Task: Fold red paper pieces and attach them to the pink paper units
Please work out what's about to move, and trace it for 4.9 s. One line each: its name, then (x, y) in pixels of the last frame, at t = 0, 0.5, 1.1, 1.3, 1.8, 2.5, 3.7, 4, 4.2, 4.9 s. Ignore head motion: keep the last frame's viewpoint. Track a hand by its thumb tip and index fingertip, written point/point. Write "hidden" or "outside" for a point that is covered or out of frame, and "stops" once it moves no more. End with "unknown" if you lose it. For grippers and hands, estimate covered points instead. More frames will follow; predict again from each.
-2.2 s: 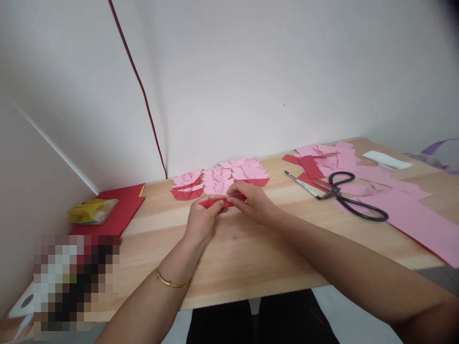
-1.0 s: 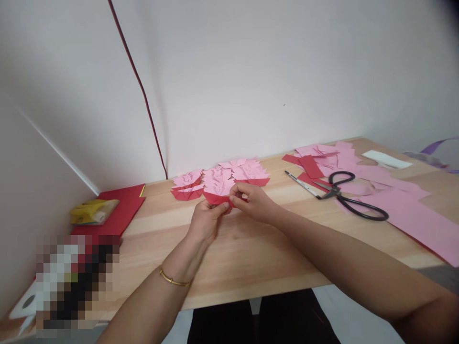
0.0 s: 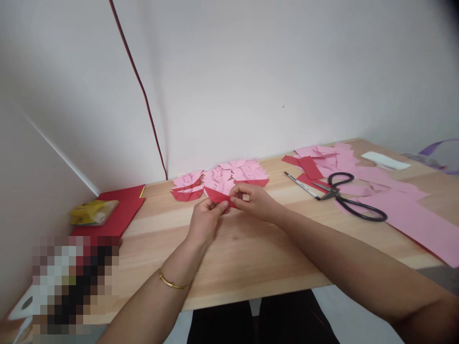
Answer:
folded red paper piece: (223, 198) (224, 200) (222, 198) (221, 198) (225, 198) (241, 217) (244, 215) (242, 215) (240, 217) (233, 213)
left hand: (231, 202)/(227, 198) (227, 201)/(226, 198) (237, 208)/(236, 204) (239, 210)/(236, 205) (220, 193)/(225, 200) (235, 220)/(245, 221) (238, 229)/(246, 230) (239, 228)/(249, 227) (233, 224)/(240, 226) (232, 217)/(229, 211)
right hand: (232, 200)/(232, 202) (232, 201)/(233, 203) (229, 199)/(232, 202) (230, 199)/(231, 202) (232, 197)/(236, 200) (241, 212)/(241, 211) (259, 207)/(261, 208) (247, 216)/(252, 219) (252, 216)/(255, 218) (241, 211)/(244, 213)

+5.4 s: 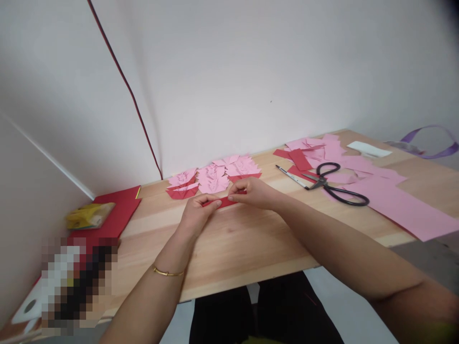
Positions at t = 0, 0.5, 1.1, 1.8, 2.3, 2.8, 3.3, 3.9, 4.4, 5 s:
folded red paper piece: (224, 202) (224, 202) (223, 203) (220, 195) (218, 195) (218, 196) (226, 203) (235, 210) stops
left hand: (222, 201)/(221, 200) (222, 200)/(223, 198) (221, 200)/(224, 199) (230, 202)/(231, 199) (233, 204)/(232, 207) (234, 205)/(233, 207) (205, 191)/(204, 191) (231, 212)/(236, 211) (232, 218)/(235, 216) (234, 221)/(241, 215)
right hand: (231, 198)/(231, 201) (231, 199)/(231, 200) (231, 201)/(229, 200) (227, 194)/(230, 197) (225, 193)/(228, 197) (227, 194)/(228, 196) (234, 197)/(235, 201) (237, 204)/(236, 204) (242, 210)/(242, 212) (246, 210)/(243, 208)

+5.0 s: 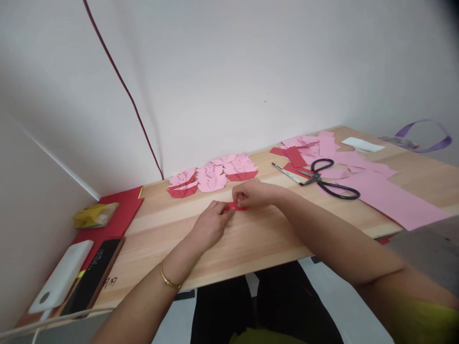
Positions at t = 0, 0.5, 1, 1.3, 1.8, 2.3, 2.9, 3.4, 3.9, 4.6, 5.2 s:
folded red paper piece: (233, 205) (231, 206) (229, 205) (231, 206) (230, 206) (227, 196) (226, 203) (226, 203) (224, 202) (222, 183) (217, 187)
left hand: (231, 217)/(238, 211) (231, 227)/(235, 211) (235, 231)/(227, 211) (232, 222)/(227, 212) (218, 209)/(217, 207) (221, 207)/(217, 207) (222, 199)/(225, 202) (221, 198)/(221, 204) (220, 197)/(217, 200) (210, 186)/(210, 189) (217, 188)/(214, 192)
right hand: (242, 206)/(239, 205) (239, 207)/(233, 204) (240, 209)/(233, 204) (244, 208)/(235, 204) (246, 206)/(239, 205) (232, 200)/(228, 187) (226, 200)/(227, 202) (222, 200)/(226, 201) (224, 197)/(231, 200) (227, 182)/(231, 186) (222, 195)/(224, 195)

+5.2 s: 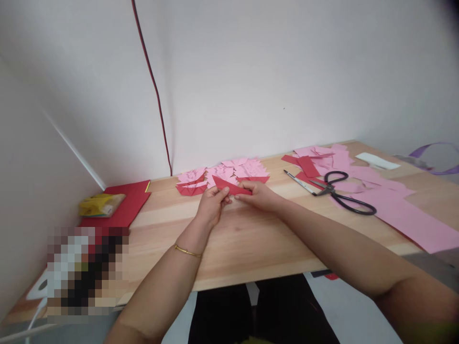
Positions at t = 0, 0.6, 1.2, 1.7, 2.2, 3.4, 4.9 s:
left hand: (231, 189)/(227, 193) (221, 181)/(221, 187) (235, 194)/(232, 194) stops
right hand: (236, 197)/(237, 197) (238, 194)/(239, 195) (238, 191)/(240, 193) (238, 193)/(242, 196) (240, 188)/(241, 189) (236, 196)/(236, 196) (237, 193)/(237, 195)

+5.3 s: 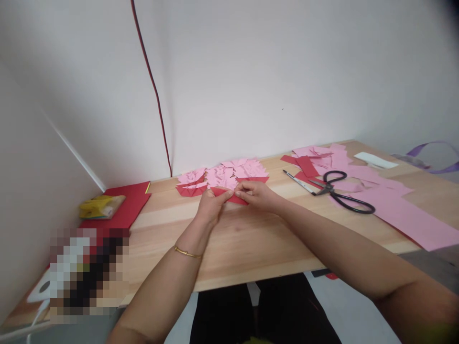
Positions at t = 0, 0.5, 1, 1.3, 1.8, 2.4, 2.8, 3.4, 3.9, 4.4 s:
folded red paper piece: (231, 196) (236, 204) (235, 212) (236, 211) (236, 210) (236, 211) (237, 211) (232, 212) (238, 211) (237, 211)
left hand: (235, 192)/(233, 193) (232, 198)/(235, 201) (230, 207)/(231, 212) (230, 205)/(233, 207) (232, 212)/(236, 215) (226, 214)/(234, 209) (224, 215)/(234, 209) (225, 215)/(235, 211) (224, 215)/(233, 209) (231, 213)/(236, 212)
right hand: (237, 194)/(238, 197) (239, 199)/(242, 203) (240, 207)/(242, 208) (240, 205)/(239, 206) (238, 211)/(240, 211) (246, 214)/(239, 209) (252, 210)/(243, 206) (243, 214)/(239, 221) (261, 212)/(255, 220) (243, 213)/(240, 211)

